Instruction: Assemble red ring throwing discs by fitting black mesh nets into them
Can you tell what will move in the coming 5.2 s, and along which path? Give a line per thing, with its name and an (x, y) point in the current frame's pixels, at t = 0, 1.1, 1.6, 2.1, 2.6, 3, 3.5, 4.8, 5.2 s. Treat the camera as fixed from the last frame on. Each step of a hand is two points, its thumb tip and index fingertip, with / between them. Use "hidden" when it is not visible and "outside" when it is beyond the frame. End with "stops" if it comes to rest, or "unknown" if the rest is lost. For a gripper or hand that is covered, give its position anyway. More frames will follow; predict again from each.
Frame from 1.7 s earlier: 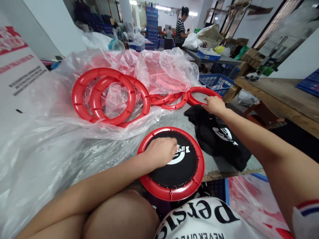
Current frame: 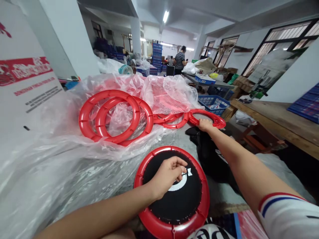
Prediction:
red ring with black mesh net: (172, 191) (172, 191) (172, 191) (172, 191) (174, 190) (178, 191) (204, 191) outside (282, 203)
red plastic ring: (109, 116) (126, 100) (202, 175) (179, 197) (180, 190) (186, 199) (227, 212) hidden hidden
left hand: (185, 170)/(186, 166) (200, 197)/(203, 193) (138, 144)/(131, 136) (150, 164)/(148, 156) (149, 173)/(145, 157) (148, 174)/(147, 156) (164, 163)/(156, 148) (213, 209)/(210, 161) (219, 185)/(204, 157)
right hand: (194, 125)/(199, 120) (157, 104)/(156, 104) (215, 197)/(211, 171) (186, 238)/(178, 207) (196, 176)/(200, 163) (206, 171)/(205, 160) (241, 172)/(229, 152) (249, 212)/(281, 202) (247, 189)/(277, 164)

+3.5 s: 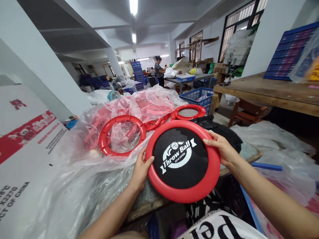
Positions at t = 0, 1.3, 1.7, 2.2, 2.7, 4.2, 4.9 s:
red ring with black mesh net: (182, 161) (182, 156) (184, 140) (173, 136) (184, 117) (166, 126) (161, 133)
red plastic ring: (183, 161) (205, 164) (204, 143) (179, 142) (189, 131) (146, 153) hidden
left hand: (155, 154)/(149, 147) (163, 157)/(158, 135) (167, 146)/(158, 135) (177, 142)/(167, 138) (179, 152)/(165, 141) (173, 152)/(153, 147) (170, 154)/(154, 144)
right hand: (203, 140)/(199, 131) (199, 159)/(193, 142) (196, 146)/(198, 125) (183, 152)/(177, 137) (197, 150)/(196, 134) (199, 135)/(191, 125) (199, 150)/(184, 140)

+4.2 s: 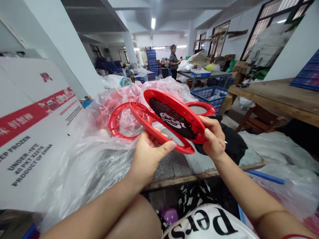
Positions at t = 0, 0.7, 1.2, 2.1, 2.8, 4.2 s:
red ring with black mesh net: (174, 116) (169, 122) (165, 124) (161, 134) (173, 139) (185, 133)
red plastic ring: (161, 128) (164, 131) (162, 131) (159, 138) (171, 144) (181, 159)
left hand: (178, 141)/(160, 134) (176, 141)/(161, 131) (170, 135)/(161, 121) (160, 129)/(154, 128) (163, 139)/(162, 129) (159, 163)/(170, 167)
right hand: (205, 131)/(199, 120) (202, 144)/(190, 133) (202, 144)/(188, 134) (179, 153)/(175, 125) (191, 150)/(186, 127) (225, 159)/(196, 127)

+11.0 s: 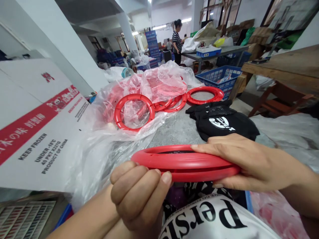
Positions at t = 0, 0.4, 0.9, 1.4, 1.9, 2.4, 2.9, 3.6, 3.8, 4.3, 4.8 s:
red ring with black mesh net: (185, 159) (186, 159) (183, 151) (181, 148) (168, 136) (174, 129) (174, 136) (174, 134) (171, 134) (173, 134) (170, 140)
red plastic ring: (183, 168) (184, 168) (184, 159) (182, 153) (170, 140) (175, 132) (175, 138) (175, 136) (173, 136) (174, 136) (171, 141)
right hand: (216, 185)/(188, 150) (215, 185)/(189, 150) (209, 170)/(187, 142) (201, 160)/(180, 136) (162, 132)/(174, 124) (209, 93)/(194, 105) (216, 82)/(203, 100) (169, 99)/(182, 104) (178, 91)/(186, 102) (187, 88)/(191, 102) (185, 91)/(185, 98)

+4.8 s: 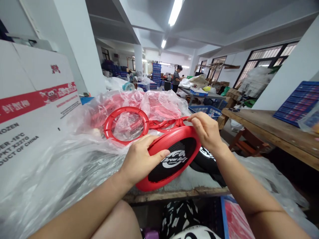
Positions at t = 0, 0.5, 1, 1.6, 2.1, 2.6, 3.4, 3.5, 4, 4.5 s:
red ring with black mesh net: (169, 159) (174, 167) (173, 159) (171, 160) (169, 152) (174, 150) (172, 150) (172, 150) (172, 152) (178, 143)
red plastic ring: (170, 160) (174, 168) (174, 160) (172, 162) (170, 154) (175, 152) (173, 153) (173, 154) (173, 156) (179, 147)
left hand: (168, 148)/(163, 139) (169, 150)/(165, 145) (171, 147)/(164, 139) (170, 147)/(166, 141) (164, 148)/(161, 139) (170, 148)/(166, 136) (173, 154)/(169, 146) (171, 153)/(168, 142) (170, 152)/(167, 146) (172, 154)/(169, 142)
right hand: (191, 120)/(187, 125) (163, 131)/(170, 134) (174, 122)/(177, 129) (178, 123)/(179, 130) (196, 111)/(189, 120) (194, 113)/(191, 125) (168, 136)/(176, 139) (173, 131)/(178, 138) (185, 126)/(182, 136) (208, 118)/(193, 127)

